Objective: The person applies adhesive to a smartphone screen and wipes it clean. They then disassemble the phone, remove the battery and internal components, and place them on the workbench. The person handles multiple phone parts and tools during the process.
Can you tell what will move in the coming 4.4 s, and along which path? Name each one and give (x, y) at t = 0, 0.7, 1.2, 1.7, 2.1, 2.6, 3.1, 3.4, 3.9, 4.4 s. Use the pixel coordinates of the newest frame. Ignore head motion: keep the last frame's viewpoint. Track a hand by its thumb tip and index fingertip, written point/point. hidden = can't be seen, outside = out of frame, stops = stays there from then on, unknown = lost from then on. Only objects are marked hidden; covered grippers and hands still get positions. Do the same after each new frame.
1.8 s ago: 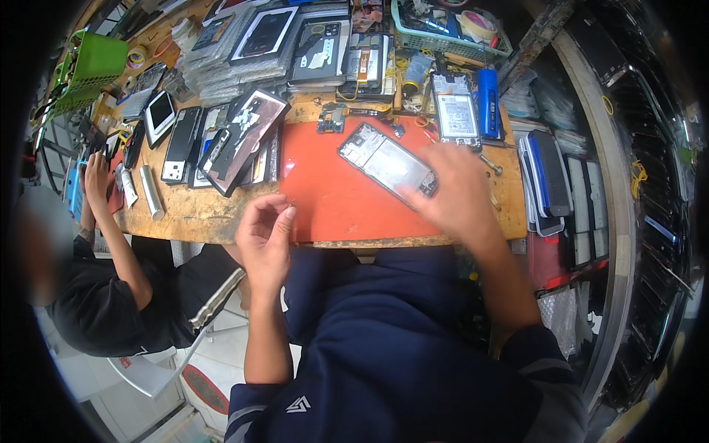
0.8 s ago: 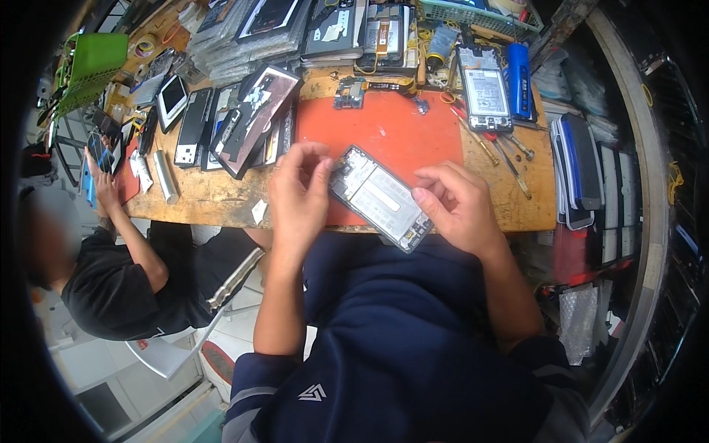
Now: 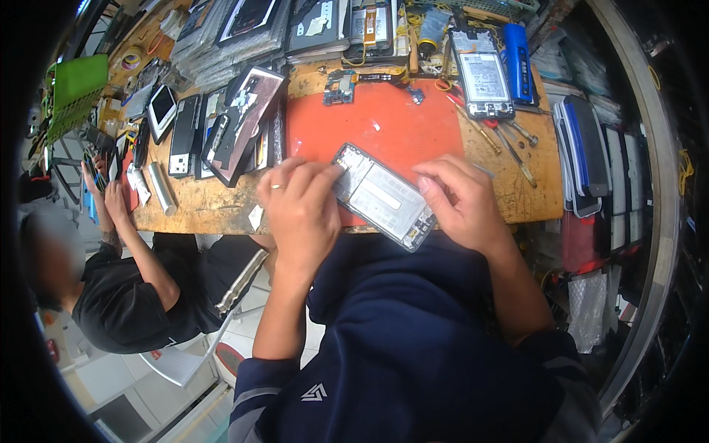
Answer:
silver phone screen frame: (383, 197) (379, 198) (380, 197) (369, 194) (346, 171) (346, 171) (333, 158) (334, 161) (331, 170) (331, 170)
phone frame with blue strip: (482, 73) (482, 73) (482, 73) (482, 73) (478, 72) (492, 68) (424, 162) (424, 165) (437, 164) (434, 177)
phone battery: (484, 78) (484, 78) (484, 78) (484, 78) (479, 78) (456, 121) (429, 168) (429, 170) (440, 165) (437, 177)
thin brass-ended screwdriver: (515, 155) (515, 155) (515, 155) (515, 155) (515, 155) (515, 155) (515, 155) (511, 151) (571, 159) (512, 172)
left hand: (322, 187)/(334, 169) (330, 191)/(332, 168) (327, 192)/(334, 174) (303, 184)/(291, 162) (315, 186)/(313, 179) (366, 361)/(363, 346) (389, 211)/(386, 197) (390, 222)/(391, 209) (446, 203)/(446, 164) (425, 207)/(432, 144)
right hand: (423, 180)/(419, 169) (384, 172)/(359, 160) (388, 154)/(369, 142) (407, 249)/(407, 191) (451, 113)/(489, 95) (488, 108)/(511, 91) (447, 210)/(467, 176) (514, 167)/(525, 161) (556, 158)/(561, 157) (496, 157)/(505, 155)

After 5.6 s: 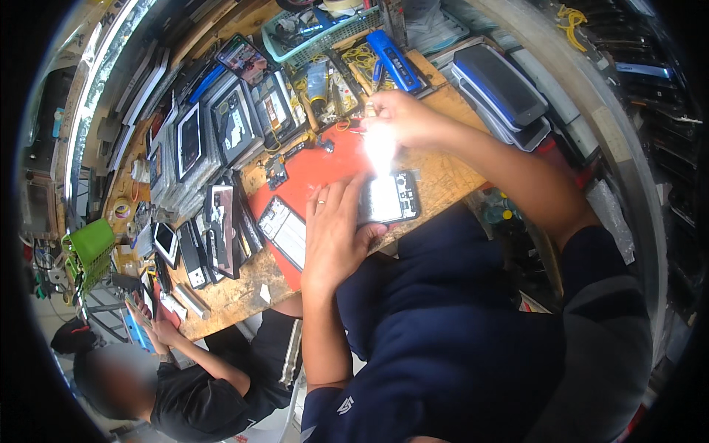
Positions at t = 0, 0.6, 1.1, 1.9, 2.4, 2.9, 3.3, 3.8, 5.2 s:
phone frame with blue strip: (379, 198) (367, 202) (367, 202) (372, 192) (373, 196) (373, 196) (373, 196) (373, 196) (358, 187)
phone battery: (380, 198) (333, 290) (353, 291) (294, 328) (356, 300) (337, 288) (316, 296) (312, 226) (302, 211)
dark metal tweezers: hidden hidden (406, 130) (406, 130) (406, 130) (406, 130) (406, 130) hidden (420, 144)
left hand: (384, 228)/(362, 173) (327, 299)/(320, 295) (352, 297)/(347, 287) (266, 320)/(276, 308) (322, 299)/(346, 297) (335, 299)/(346, 287) (297, 282)/(319, 280) (303, 235)/(283, 220) (414, 198)/(402, 191)
right hand: (357, 122)/(365, 125) (365, 131)/(364, 117) (375, 293)/(374, 282) (406, 219)/(391, 168) (371, 322)/(382, 315) (364, 306)/(375, 298) (430, 148)/(430, 142) (436, 100)/(434, 92) (409, 149)/(414, 155)

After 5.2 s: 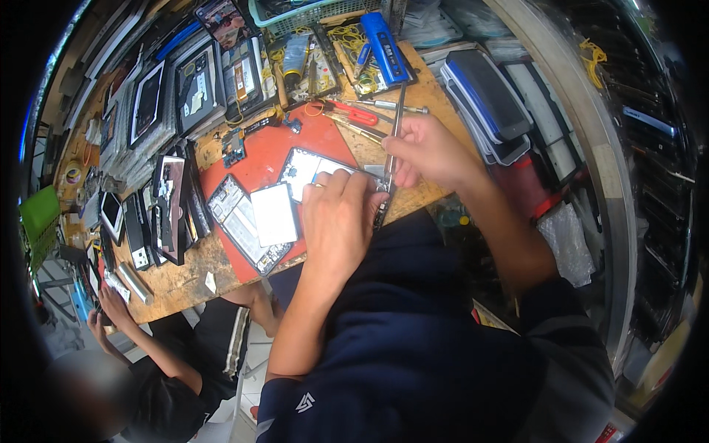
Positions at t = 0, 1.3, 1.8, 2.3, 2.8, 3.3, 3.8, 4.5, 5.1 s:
silver phone screen frame: (244, 225) (237, 224) (240, 213) (242, 213) (245, 219) (245, 219) (257, 229) (253, 241) (253, 241)
phone frame with blue strip: (321, 175) (341, 184) (341, 184) (341, 184) (341, 184) (341, 184) (338, 177) (346, 175) (346, 175)
dark metal tweezers: (394, 138) (284, 207) (405, 130) (395, 140) (395, 139) (378, 130) (370, 123) hidden hidden
left hand: (380, 195)/(369, 186) (267, 248)/(267, 243) (270, 245)/(275, 236) (271, 239)/(271, 240) (263, 254)/(267, 237) (273, 271)/(247, 244) (299, 272)/(268, 240) (286, 264)/(269, 247) (283, 261)/(272, 254)
right hand: (382, 142)/(385, 149) (316, 190)/(303, 182) (416, 138)/(413, 130) (412, 146)/(407, 138) (412, 147)/(408, 139) (394, 137)/(389, 119) (349, 202)/(341, 157) outside outside

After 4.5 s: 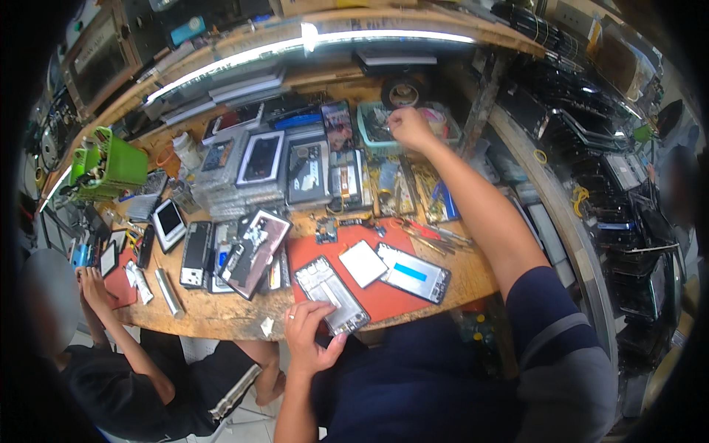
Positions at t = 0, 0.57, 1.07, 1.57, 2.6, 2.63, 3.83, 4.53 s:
red-handled cutter: (423, 231) (423, 231) (423, 231) (423, 231) (423, 231) (423, 231) (411, 217) (374, 208)
left hand: (343, 331)/(333, 314) (338, 329)/(331, 321) (329, 304)/(327, 301) (358, 215)/(357, 212) (348, 212)/(348, 204) (348, 212)/(347, 203) (315, 189)/(322, 192) (329, 197)/(332, 201)
right hand: (388, 127)/(387, 125) (367, 113)/(367, 107) (345, 117)/(351, 124) (345, 128)/(352, 128) (368, 100)/(363, 107) (369, 99)/(362, 109) (408, 227)/(415, 221) (352, 211)/(356, 212)

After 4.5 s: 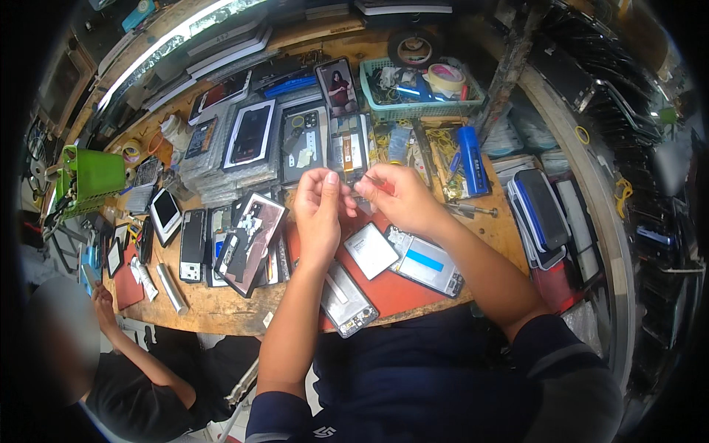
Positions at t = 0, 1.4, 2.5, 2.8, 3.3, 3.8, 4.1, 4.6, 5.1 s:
red-handled cutter: (382, 186) (365, 188) hidden hidden hidden hidden hidden (365, 181) (416, 107)
small silver blade: (357, 193) (351, 187) (356, 193) (361, 195) (365, 205) (363, 200) (359, 199) (358, 193) (326, 170)
left hand: (330, 174)/(333, 177) (333, 179)/(336, 183) (344, 184)/(346, 188) (357, 190)/(360, 197) (348, 184)/(352, 190) (348, 187)/(352, 190) (351, 187)/(353, 191) (348, 184)/(352, 190) (323, 170)/(324, 165)
right hand: (357, 189)/(362, 189) (365, 180)/(355, 185) (361, 181)/(356, 190) (360, 181)/(353, 188) (357, 179)/(353, 183) (360, 180)/(358, 189) (359, 183)/(356, 190) (363, 174)/(363, 186) (392, 105)/(394, 115)

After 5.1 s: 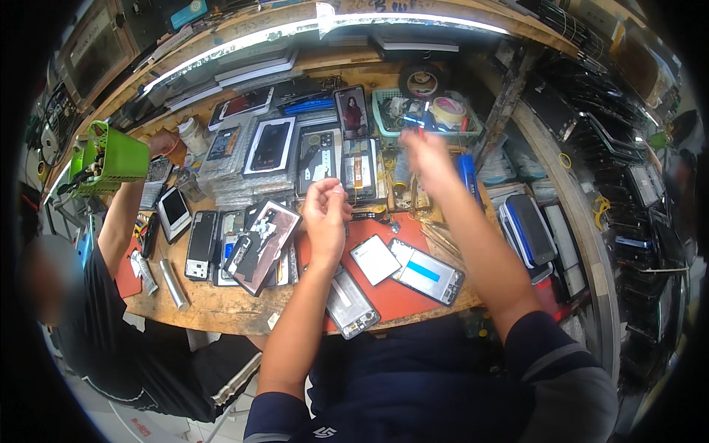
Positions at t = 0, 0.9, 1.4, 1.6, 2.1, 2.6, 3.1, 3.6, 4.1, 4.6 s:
red-handled cutter: (421, 135) (387, 201) (378, 207) (383, 198) (384, 207) (398, 198) (401, 197) (398, 177) (422, 166) (398, 165)
small silver blade: (338, 186) (349, 205) (355, 216) (358, 226) (368, 224) (379, 221) (374, 219) (370, 216) (379, 193) hidden
left hand: (335, 185)/(336, 181) (309, 182)/(316, 180) (349, 194)/(349, 182) (357, 199)/(348, 176) (376, 220)/(378, 188) (372, 219)/(379, 193) (374, 220)/(385, 203) (369, 217)/(379, 200) (370, 195)/(381, 181) (373, 116)/(375, 107)
right hand: (400, 132)/(400, 142) (367, 207)/(367, 209) (359, 215)/(356, 212) (380, 189)/(370, 208) (385, 206)/(385, 225) (396, 189)/(381, 196) (397, 183)/(376, 184) (401, 171)/(385, 174) (422, 154)/(409, 151) (400, 165)/(389, 161)

